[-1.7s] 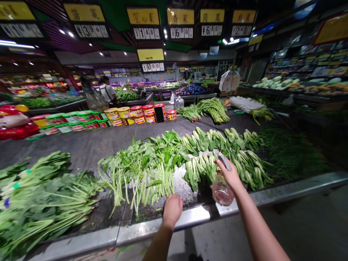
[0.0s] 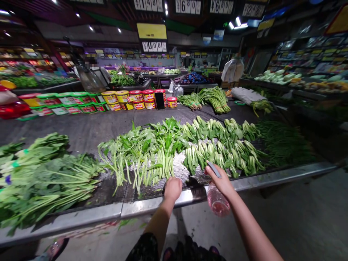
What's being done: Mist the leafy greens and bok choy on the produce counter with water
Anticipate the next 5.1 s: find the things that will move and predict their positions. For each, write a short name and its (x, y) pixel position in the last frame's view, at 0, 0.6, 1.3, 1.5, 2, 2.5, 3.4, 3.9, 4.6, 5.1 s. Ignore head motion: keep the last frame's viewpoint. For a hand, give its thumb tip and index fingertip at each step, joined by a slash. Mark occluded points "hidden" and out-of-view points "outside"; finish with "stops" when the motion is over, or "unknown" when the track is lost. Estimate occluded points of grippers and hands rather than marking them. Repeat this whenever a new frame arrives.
clear pink spray bottle: (217, 194) (216, 197) (226, 205) (232, 205) (238, 207) (248, 204) (248, 184) (254, 163) (247, 158) (240, 152)
left hand: (180, 179)/(180, 184) (181, 180)/(180, 184) (181, 180)/(181, 184) (182, 179)/(181, 183) (196, 177)/(194, 179) (200, 172)/(199, 176) stops
right hand: (208, 168)/(204, 167) (206, 170)/(204, 167) (214, 177)/(213, 180) (219, 175)/(218, 178) (227, 176)/(224, 181) (236, 172)/(236, 179) (239, 158)/(236, 163) (245, 140)/(241, 144) (237, 134)/(236, 141) (230, 129)/(230, 137)

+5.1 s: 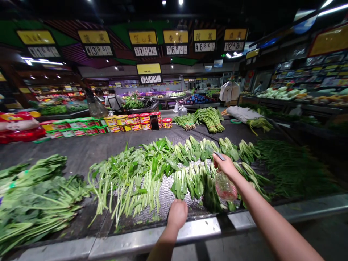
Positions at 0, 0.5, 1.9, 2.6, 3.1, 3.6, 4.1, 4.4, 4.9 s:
clear pink spray bottle: (225, 181) (230, 194) (243, 247) (234, 258) (241, 253) outside outside outside (272, 259)
left hand: (185, 202)/(185, 208) (186, 202)/(186, 208) (186, 203)/(186, 209) (187, 203)/(186, 210) (187, 203)/(186, 210) (187, 203)/(187, 209) (187, 203)/(187, 209) (187, 203)/(187, 209) (198, 202)/(196, 205)
right hand: (213, 154)/(215, 162) (219, 164)/(217, 168) (225, 204)/(221, 203) (213, 215)/(210, 213) (223, 211)/(221, 206) (230, 216)/(233, 228) (238, 215)/(241, 226) (243, 214)/(244, 220) (250, 209)/(250, 215)

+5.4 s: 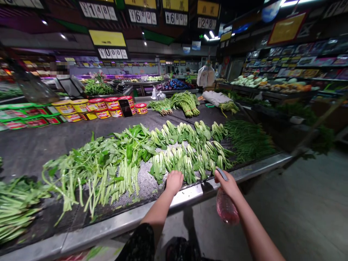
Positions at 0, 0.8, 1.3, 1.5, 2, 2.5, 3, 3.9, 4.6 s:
clear pink spray bottle: (226, 201) (216, 174) (216, 161) (213, 159) (213, 160) (205, 162) (205, 162) (194, 166) (198, 174)
right hand: (216, 171)/(216, 178) (210, 149)/(209, 154) (207, 138)/(208, 144) (204, 135)/(205, 141) (204, 137)/(203, 141) (197, 139)/(196, 143) (195, 139)/(195, 144) (182, 144)/(183, 150) (192, 151)/(189, 149)

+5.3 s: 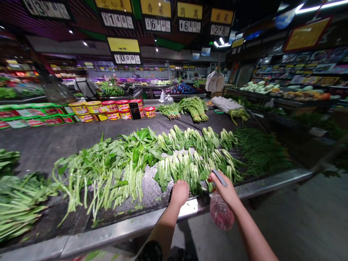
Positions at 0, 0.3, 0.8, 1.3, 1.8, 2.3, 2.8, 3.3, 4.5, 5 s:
clear pink spray bottle: (221, 205) (220, 209) (229, 206) (234, 206) (230, 189) (225, 170) (223, 169) (222, 179) (249, 199) (265, 209)
left hand: (187, 185)/(187, 187) (187, 186)/(187, 188) (188, 185)/(187, 187) (188, 185)/(187, 187) (187, 185)/(187, 187) (186, 185)/(186, 187) (185, 185)/(186, 187) (186, 185)/(186, 187) (203, 182)/(203, 184) (209, 181)/(208, 182)
right hand: (212, 174)/(209, 171) (209, 177)/(205, 179) (220, 174)/(217, 178) (229, 174)/(226, 175) (226, 161)/(224, 161) (221, 144)/(220, 148) (219, 144)/(218, 147) (218, 151)/(218, 157) (234, 174)/(229, 174) (244, 184)/(237, 180)

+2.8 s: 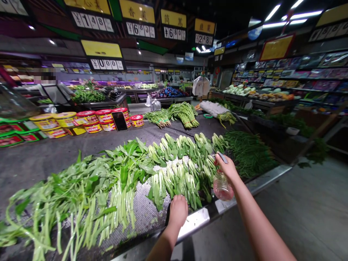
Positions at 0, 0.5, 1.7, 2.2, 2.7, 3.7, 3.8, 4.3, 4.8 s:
clear pink spray bottle: (222, 181) (223, 192) (251, 211) (267, 218) (285, 212) (292, 199) (287, 194) (259, 171) (256, 162)
left hand: (184, 201)/(185, 202) (185, 202)/(185, 203) (203, 195)/(203, 196) (208, 192)/(207, 194) (216, 186)/(215, 187) (219, 184)/(217, 186) stops
right hand: (216, 155)/(214, 157) (216, 162)/(216, 169) (234, 185)/(228, 184) (244, 194)/(237, 190) (261, 189)/(256, 193) (273, 176)/(263, 173) (269, 172)/(259, 170) (248, 149)/(246, 155) (247, 143)/(244, 148)

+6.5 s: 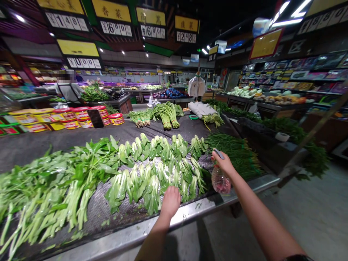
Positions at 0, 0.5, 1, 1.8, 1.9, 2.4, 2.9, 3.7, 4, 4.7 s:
clear pink spray bottle: (220, 176) (218, 176) (215, 180) (209, 181) (208, 180) (200, 177) (195, 176) (182, 172) (177, 178) (172, 189)
left hand: (178, 193)/(178, 194) (178, 193)/(178, 194) (178, 194)/(178, 194) (179, 195)/(179, 196) (178, 196)/(178, 196) (165, 194)/(167, 195) (154, 197)/(156, 200) (154, 203)/(157, 203) (154, 203)/(156, 203) (144, 205)/(147, 206)
right hand: (213, 152)/(211, 153) (210, 153)/(209, 157) (207, 155)/(207, 162) (199, 157)/(200, 163) (198, 156)/(198, 160) (190, 153)/(191, 158) (185, 152)/(187, 160) (173, 149)/(175, 156) (168, 154)/(170, 161) (163, 162)/(165, 164)

